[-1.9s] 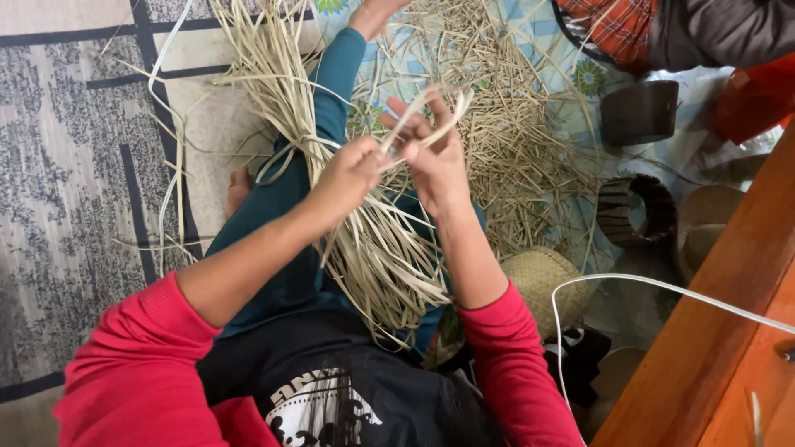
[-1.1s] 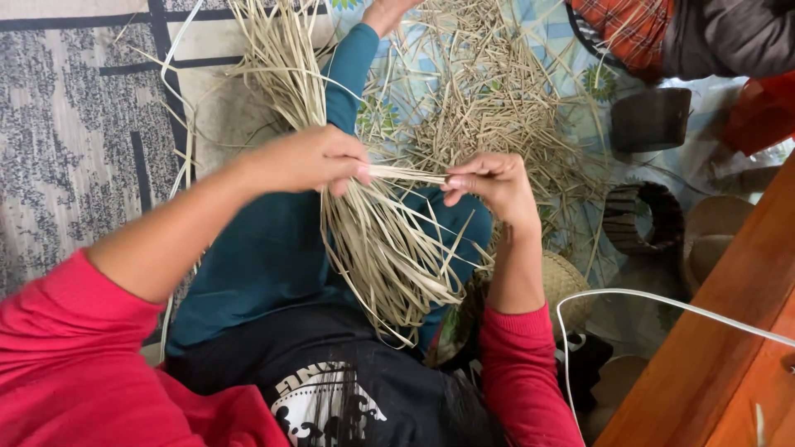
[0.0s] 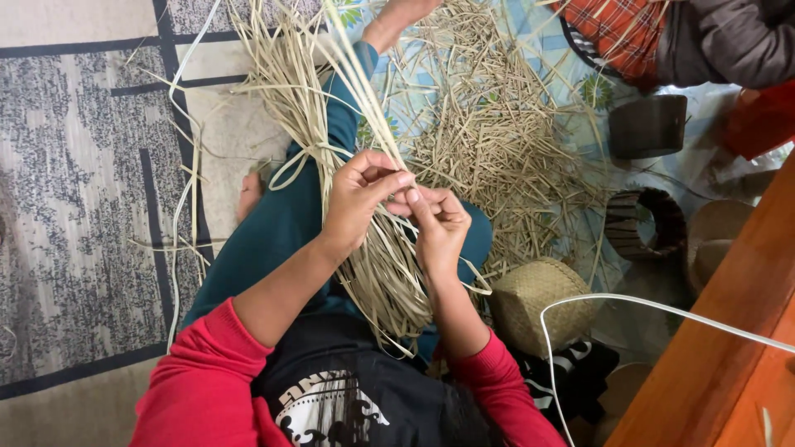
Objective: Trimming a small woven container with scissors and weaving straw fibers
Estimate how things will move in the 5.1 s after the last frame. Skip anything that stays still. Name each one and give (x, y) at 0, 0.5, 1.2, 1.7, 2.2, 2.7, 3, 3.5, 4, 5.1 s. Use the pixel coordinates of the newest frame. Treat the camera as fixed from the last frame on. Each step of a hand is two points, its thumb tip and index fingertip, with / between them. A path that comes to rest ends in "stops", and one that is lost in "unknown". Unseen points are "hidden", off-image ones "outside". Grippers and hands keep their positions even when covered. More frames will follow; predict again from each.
small bunch of straw strips: (383, 130) (416, 155) (416, 171) (419, 170) (428, 177) (420, 181) (420, 185) (437, 182) (439, 186) (435, 177)
left hand: (406, 174)/(396, 165) (414, 199)/(397, 162) (408, 202)/(403, 178) (412, 208)/(410, 190) (427, 234)/(425, 214) (422, 216)/(420, 194) (421, 214)/(420, 197) (422, 217)/(425, 201) (416, 224)/(419, 205) (418, 202)/(425, 194)
right hand: (410, 193)/(411, 188) (408, 210)/(401, 219) (404, 215)/(396, 221) (399, 221)/(397, 232) (427, 194)/(419, 194) (415, 222)/(414, 200) (417, 221)/(421, 204) (426, 208)/(425, 205) (435, 197)/(430, 197) (418, 216)/(433, 204)

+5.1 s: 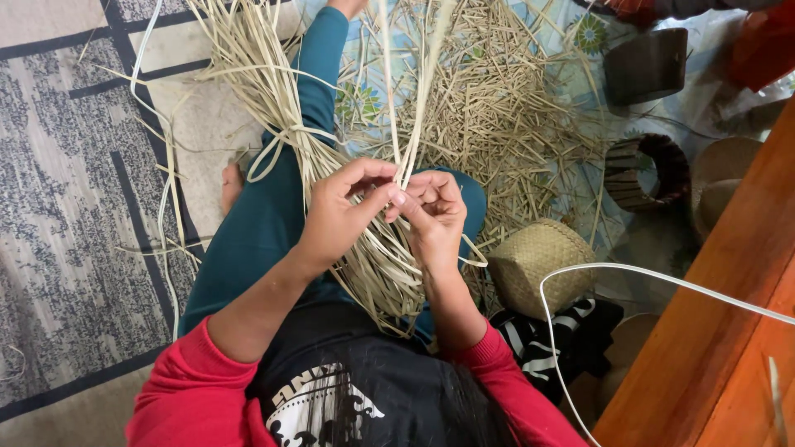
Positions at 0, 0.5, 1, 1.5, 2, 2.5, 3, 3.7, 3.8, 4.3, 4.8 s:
small bunch of straw strips: (407, 151) (396, 154) (398, 158) (401, 157) (399, 178) (395, 178) (405, 182) (392, 172) (393, 173) (406, 177) (399, 175)
left hand: (390, 182)/(396, 172) (390, 180)/(388, 171) (397, 185)/(396, 172) (389, 188)/(390, 172) (386, 197)/(376, 152) (387, 202)/(375, 140) (387, 193)/(345, 140) (394, 191)/(393, 187) (391, 196)/(392, 193) (395, 202)/(387, 193) (393, 202)/(388, 195)
right hand: (395, 195)/(410, 181) (387, 203)/(402, 176) (394, 191)/(400, 180) (392, 199)/(397, 188) (396, 195)/(395, 189) (396, 192)/(399, 192) (405, 185)/(405, 184) (401, 186)/(402, 182) (395, 192)/(399, 178) (399, 181)/(401, 180) (397, 184)/(399, 166)

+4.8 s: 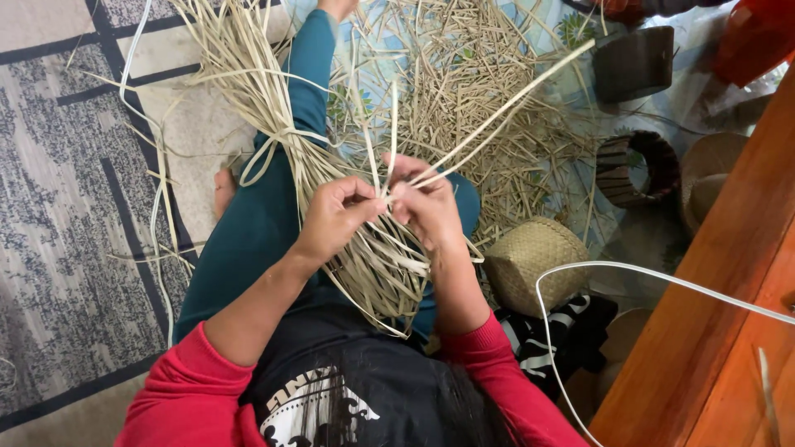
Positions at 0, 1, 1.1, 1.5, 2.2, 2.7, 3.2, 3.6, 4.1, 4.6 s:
small bunch of straw strips: (391, 176) (391, 171) (390, 172) (385, 172) (387, 172) (408, 171) (397, 175) (400, 173) (394, 174) (386, 174)
left hand: (386, 203)/(381, 196) (384, 200)/(380, 193) (385, 199)/(381, 194) (381, 196)/(376, 193) (377, 195)/(379, 197) (385, 217)/(384, 213) (384, 214)/(382, 211) (384, 219)/(378, 214) (384, 215)/(377, 209) (381, 213)/(378, 210)
right hand: (390, 185)/(391, 167) (383, 190)/(383, 186) (385, 190)/(385, 184) (394, 183)/(386, 178) (387, 190)/(383, 184) (405, 179)/(400, 178) (383, 197)/(380, 186) (388, 186)/(385, 185) (383, 192)/(386, 178) (386, 199)/(387, 187)

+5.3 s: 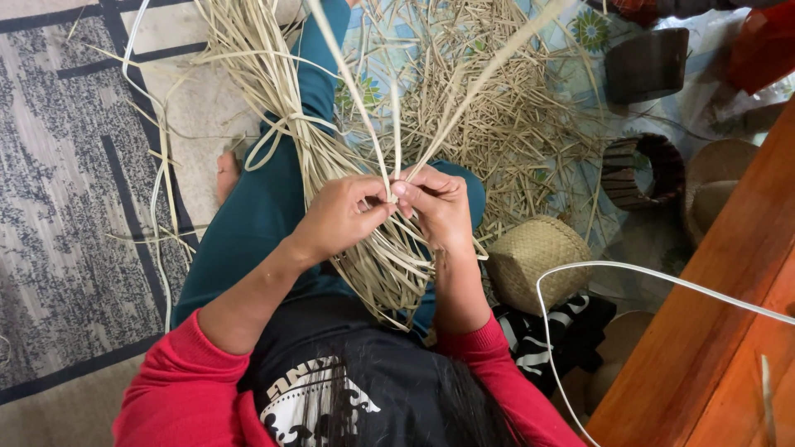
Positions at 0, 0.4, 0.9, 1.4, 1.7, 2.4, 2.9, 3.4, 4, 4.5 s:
small bunch of straw strips: (399, 166) (402, 167) (412, 163) (397, 162) (401, 160) (402, 158) (418, 160) (409, 163) (400, 155) (394, 159)
left hand: (394, 212)/(389, 208) (392, 216)/(384, 216) (389, 215)/(385, 205) (388, 192)/(389, 176) (387, 185)/(392, 176) (394, 185)/(392, 178) (412, 214)/(410, 178) (406, 202)/(396, 177) (400, 197)/(389, 169) (392, 187)/(387, 169)
right hand: (394, 186)/(394, 181) (389, 191)/(392, 185) (391, 193)/(394, 188) (381, 199)/(387, 199) (382, 199)/(389, 198) (387, 203)/(403, 195) (396, 191)/(411, 188) (398, 185)/(412, 186) (408, 179)/(407, 166) (404, 181)/(407, 179)

